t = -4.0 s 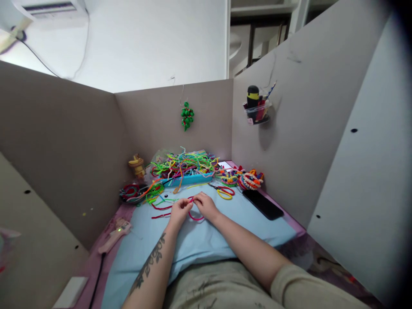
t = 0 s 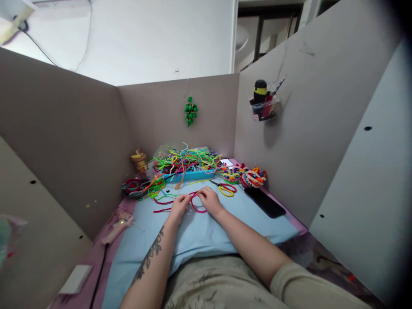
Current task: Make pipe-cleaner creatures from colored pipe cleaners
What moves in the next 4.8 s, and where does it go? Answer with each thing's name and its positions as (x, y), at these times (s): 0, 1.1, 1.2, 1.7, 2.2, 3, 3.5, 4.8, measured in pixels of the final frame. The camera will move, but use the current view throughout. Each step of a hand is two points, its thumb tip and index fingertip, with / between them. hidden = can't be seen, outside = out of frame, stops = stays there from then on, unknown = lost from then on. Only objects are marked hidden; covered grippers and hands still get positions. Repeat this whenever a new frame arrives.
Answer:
pink pipe cleaner loop: (199, 203) (195, 209) (195, 209) (196, 211) (194, 212) (195, 210) stops

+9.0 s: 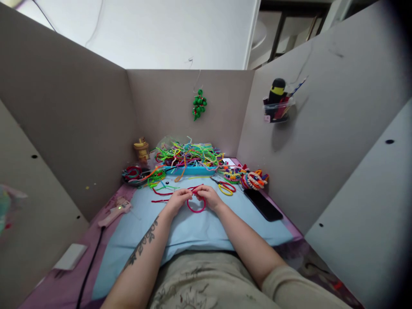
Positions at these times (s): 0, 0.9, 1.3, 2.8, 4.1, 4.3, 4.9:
pink pipe cleaner loop: (196, 203) (193, 205) (193, 200) (193, 193) stops

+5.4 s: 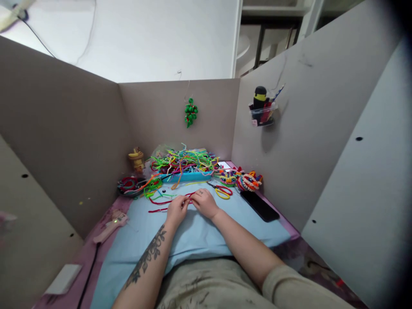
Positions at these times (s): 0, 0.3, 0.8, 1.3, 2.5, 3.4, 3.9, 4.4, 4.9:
pink pipe cleaner loop: (191, 198) (190, 199) (190, 200) (189, 207) (190, 211) stops
left hand: (189, 201)/(190, 202) (188, 200)/(189, 201) (184, 194)/(186, 194) (187, 197)/(187, 198) (186, 201)/(187, 202) stops

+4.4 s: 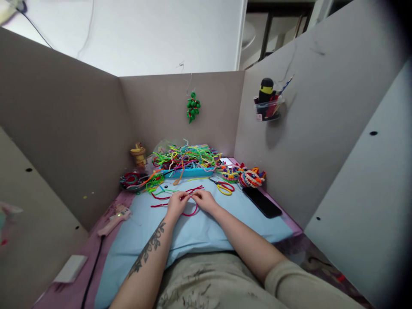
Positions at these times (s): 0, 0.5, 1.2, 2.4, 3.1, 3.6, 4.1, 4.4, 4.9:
pink pipe cleaner loop: (189, 207) (190, 207) (192, 207) (192, 197) (193, 194) (189, 208) stops
dark red pipe cleaners: (164, 199) (164, 199) (164, 199) (164, 199) (164, 199) (183, 195) (183, 196) (184, 195) (184, 184)
left hand: (189, 196)/(190, 197) (188, 195)/(189, 197) (189, 197)/(190, 199) (186, 193)/(186, 193) (177, 190)/(178, 189) (180, 194)/(182, 193) (177, 199)/(179, 196) (177, 197)/(180, 196) (184, 193)/(186, 192)
right hand: (192, 197)/(191, 199) (193, 197)/(192, 197) (193, 198)/(190, 198) (198, 191)/(198, 193) (201, 190)/(200, 191) (199, 197)/(196, 196) (198, 199)/(192, 195) (199, 197)/(193, 192) (201, 189)/(199, 190)

